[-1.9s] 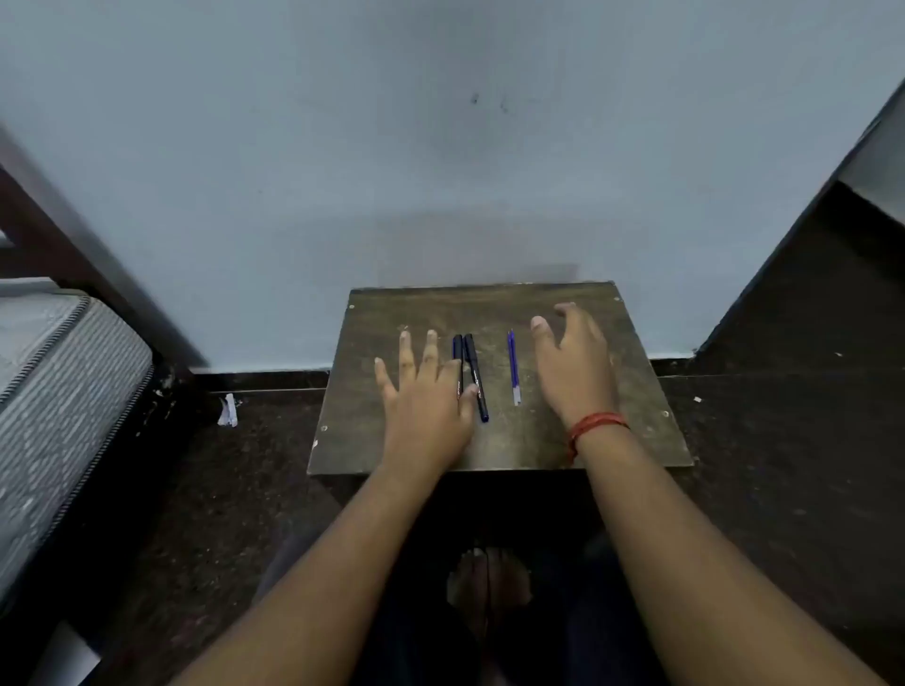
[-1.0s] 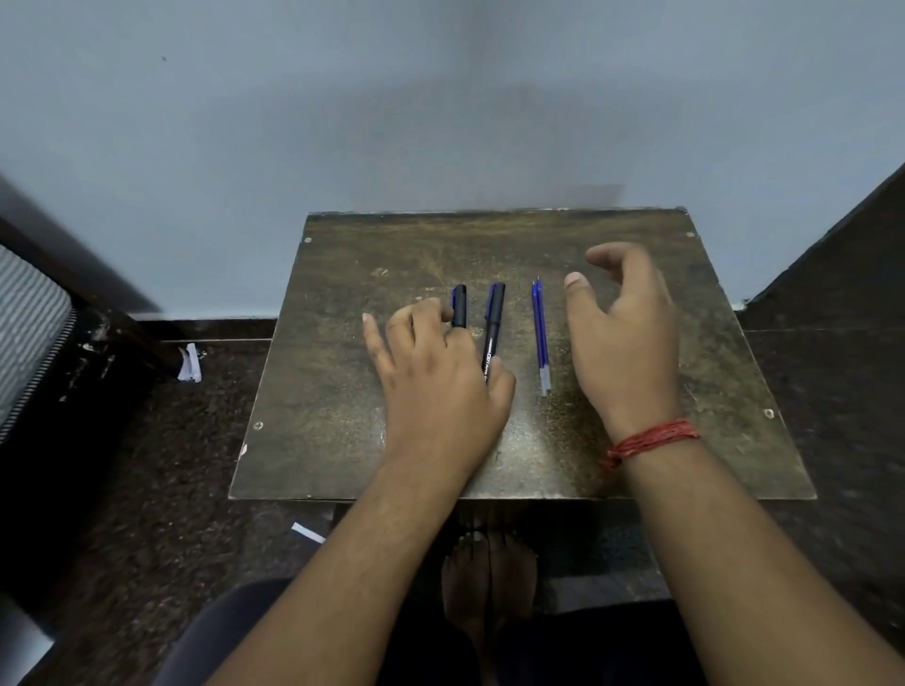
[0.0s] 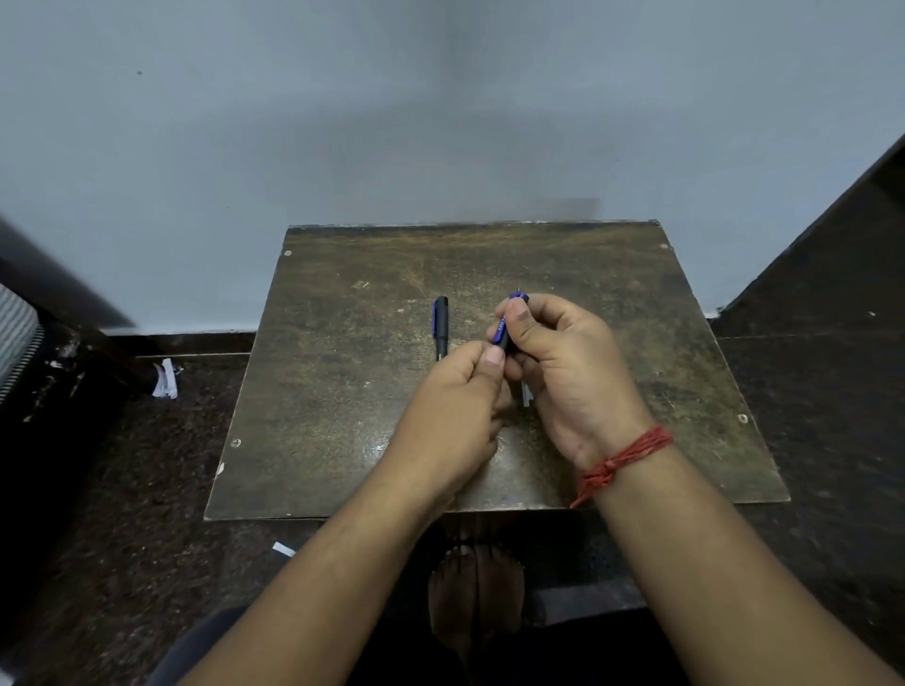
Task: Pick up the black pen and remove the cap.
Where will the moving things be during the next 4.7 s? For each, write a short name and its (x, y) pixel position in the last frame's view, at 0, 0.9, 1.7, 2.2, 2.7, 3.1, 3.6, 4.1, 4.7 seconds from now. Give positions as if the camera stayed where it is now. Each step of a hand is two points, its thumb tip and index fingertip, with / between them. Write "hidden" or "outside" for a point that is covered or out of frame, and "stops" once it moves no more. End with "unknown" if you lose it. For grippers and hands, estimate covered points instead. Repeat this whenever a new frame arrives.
black pen body: (498, 361) (472, 401) (485, 370) (480, 384) (470, 393) (475, 399) stops
black pen cap with blue clip: (511, 317) (572, 307) hidden hidden hidden hidden hidden hidden hidden
black pen grip with blue tip: hidden (484, 333) (505, 318) (514, 321) (507, 308) stops
left hand: (495, 346)/(513, 377) (476, 367)/(501, 356) (475, 343)/(487, 367) (490, 343)/(502, 364) (484, 346)/(503, 347) (488, 349)/(506, 344) (486, 350)/(501, 342) (490, 352)/(504, 356) (492, 353)/(511, 363)
right hand: (503, 307)/(499, 314) (570, 304)/(573, 300) (496, 300)/(499, 326) (505, 300)/(514, 317) (522, 289)/(517, 293) (521, 297)/(502, 285) (524, 291)/(504, 287) (517, 294)/(504, 299) (506, 304)/(517, 310)

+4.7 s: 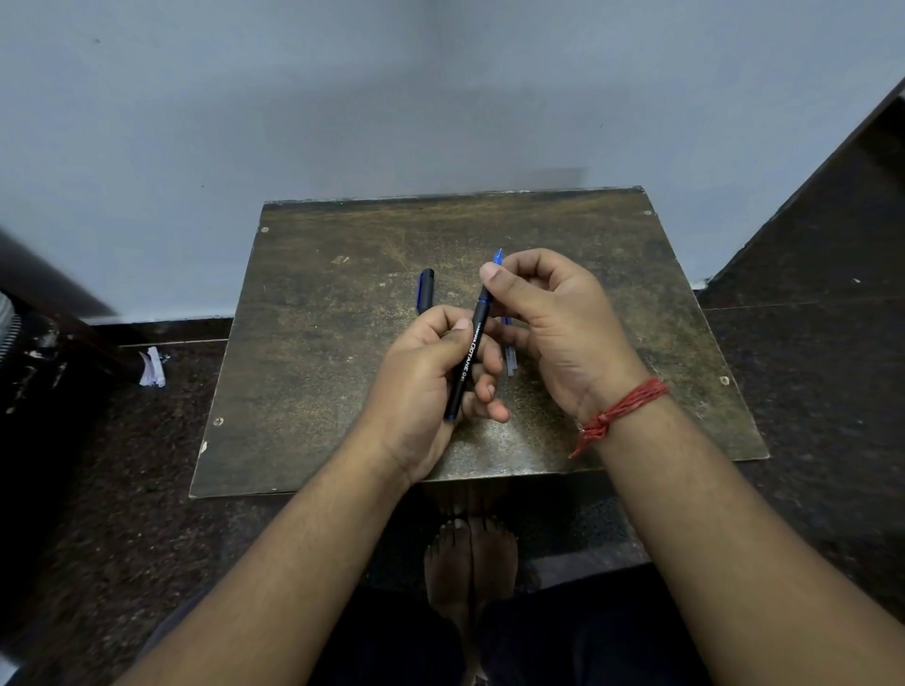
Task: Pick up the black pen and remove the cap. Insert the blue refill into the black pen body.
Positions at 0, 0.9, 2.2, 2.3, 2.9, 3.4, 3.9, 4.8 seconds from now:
black pen grip with blue tip: (489, 279) (491, 280) (590, 258) (574, 268) (567, 302) stops
blue ink refill: hidden hidden (500, 280) (499, 279) (495, 277) (494, 282) (543, 273) (602, 272)
left hand: (473, 321)/(491, 331) (472, 322)/(494, 323) (476, 328)/(501, 307) (476, 328)/(498, 307) (471, 328)/(493, 304) (473, 322)/(494, 325) (485, 333)/(504, 336) (482, 333)/(502, 337)
right hand: (486, 272)/(496, 277) (491, 272)/(493, 277) (594, 242)/(597, 247) (578, 267)/(583, 270) (580, 252)/(576, 266) (483, 280)/(491, 301) (559, 245)/(555, 256) (604, 273)/(610, 282)

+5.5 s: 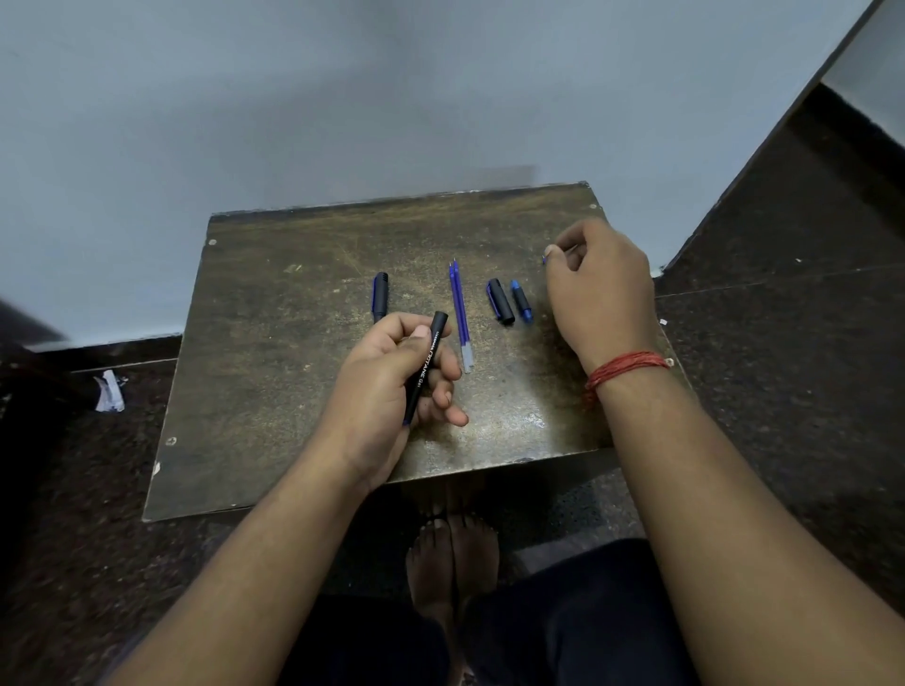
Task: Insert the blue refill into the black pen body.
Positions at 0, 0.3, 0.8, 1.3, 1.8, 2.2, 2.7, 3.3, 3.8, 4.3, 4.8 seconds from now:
black pen body: (426, 366) (407, 357) (403, 353) (403, 352) (404, 352) (402, 351) (408, 351) (408, 355) (418, 363) stops
blue ink refill: (546, 260) (552, 278) (562, 307) (562, 307) (562, 307) (562, 307) (562, 307) hidden hidden hidden hidden
blue ink refill: (462, 314) (462, 314) (462, 314) (456, 290) (443, 292) (446, 292) (425, 280) (473, 255) (482, 251) (474, 255) (444, 279)
left hand: (429, 330)/(451, 329) (408, 318)/(431, 320) (403, 313)/(424, 316) (403, 311)/(421, 311) (404, 314)/(422, 310) (402, 313)/(420, 314) (402, 317)/(430, 306) (411, 313)/(434, 313) (423, 324)/(450, 323) (428, 327)/(456, 327) (422, 321)/(451, 321)
right hand: (554, 244)/(553, 253) (484, 276)/(491, 285) (462, 299)/(471, 302) (467, 302)/(466, 294) (460, 302)/(470, 279) (460, 301)/(477, 265) (429, 307)/(449, 276) (473, 241)/(473, 249) (488, 238)/(483, 239) (476, 250)/(470, 248) (457, 241)/(454, 269)

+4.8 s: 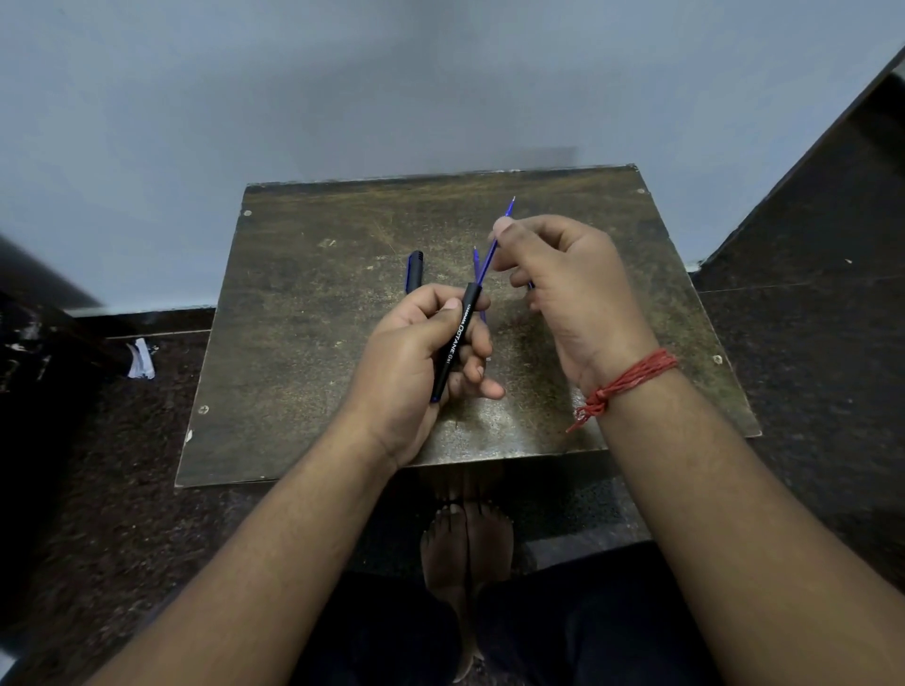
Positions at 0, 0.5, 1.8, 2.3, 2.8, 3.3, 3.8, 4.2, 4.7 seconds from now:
black pen grip with blue tip: hidden hidden (556, 277) (519, 243) (544, 214) (526, 227) (482, 258) (483, 259) (487, 267)
blue ink refill: (489, 257) (478, 260) (469, 253) (476, 255) (497, 268) (499, 275) hidden hidden hidden
right hand: (502, 219)/(496, 249) (475, 249)/(479, 264) (560, 263)/(564, 261) (521, 241)/(507, 231) (548, 212)/(546, 200) (529, 223)/(526, 214) (487, 259)/(479, 248) (482, 261)/(480, 254) (491, 242)/(479, 248)

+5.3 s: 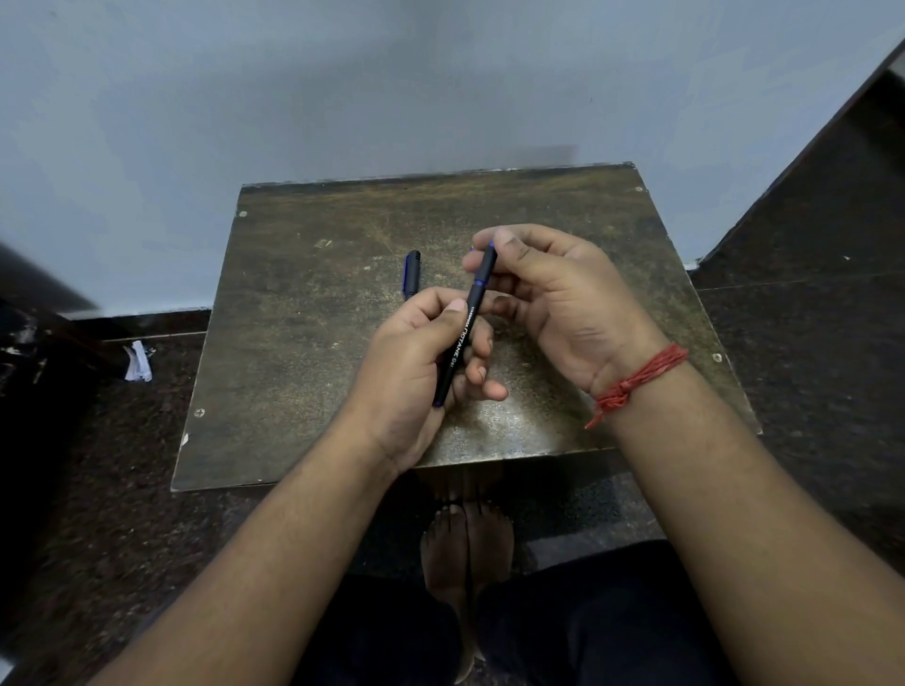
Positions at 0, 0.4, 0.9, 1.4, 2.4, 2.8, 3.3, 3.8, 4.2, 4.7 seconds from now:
right hand: (498, 237)/(480, 246) (488, 231)/(491, 252) (476, 245)/(485, 258) (471, 246)/(485, 255) (490, 244)/(475, 241) (501, 227)/(490, 235) (489, 236)/(488, 245) (483, 243)/(486, 251) (485, 244)/(479, 255) (478, 240)/(490, 260)

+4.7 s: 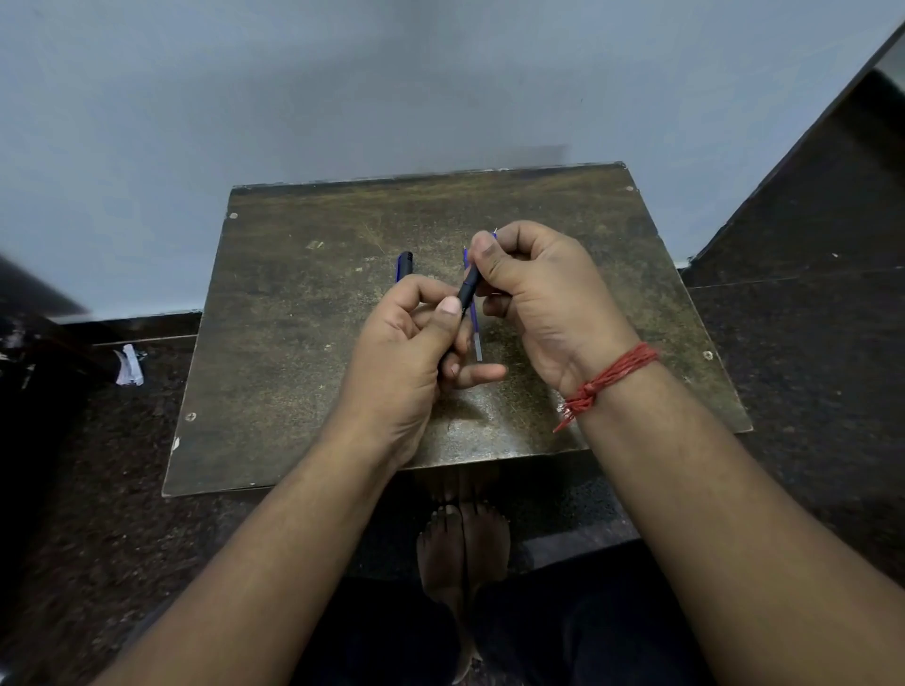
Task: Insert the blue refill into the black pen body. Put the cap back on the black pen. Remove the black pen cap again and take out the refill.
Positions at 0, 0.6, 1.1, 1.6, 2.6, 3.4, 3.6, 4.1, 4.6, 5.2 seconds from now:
black pen body: (448, 344) (440, 345) (439, 343) (454, 352) (461, 351) (434, 325) (456, 314) (564, 266) hidden hidden
black pen cap with blue clip: hidden (519, 280) (512, 236) (543, 217) (513, 233) (453, 243) (461, 237) (555, 235) (539, 249) hidden
black pen grip with blue tip: (472, 273) (461, 265) (462, 263) (484, 273) (493, 279) hidden hidden hidden hidden hidden
capped black pen: (404, 266) (404, 266) (404, 266) (404, 266) (404, 266) (404, 266) (404, 266) (404, 266) (402, 279) (407, 292)
left hand: (462, 298)/(467, 303) (445, 295)/(461, 293) (444, 295)/(457, 293) (464, 303)/(475, 315) (472, 310)/(487, 307) (434, 295)/(444, 305) (445, 293)/(459, 308) (421, 283)/(426, 271) (406, 297)/(391, 281) (402, 308)/(391, 306)
right hand: (469, 240)/(482, 260) (512, 276)/(527, 262) (512, 248)/(503, 235) (535, 221)/(556, 194) (509, 234)/(512, 210) (441, 272)/(455, 213) (448, 260)/(463, 251) (553, 238)/(565, 257) (543, 240)/(569, 259) (483, 243)/(502, 268)

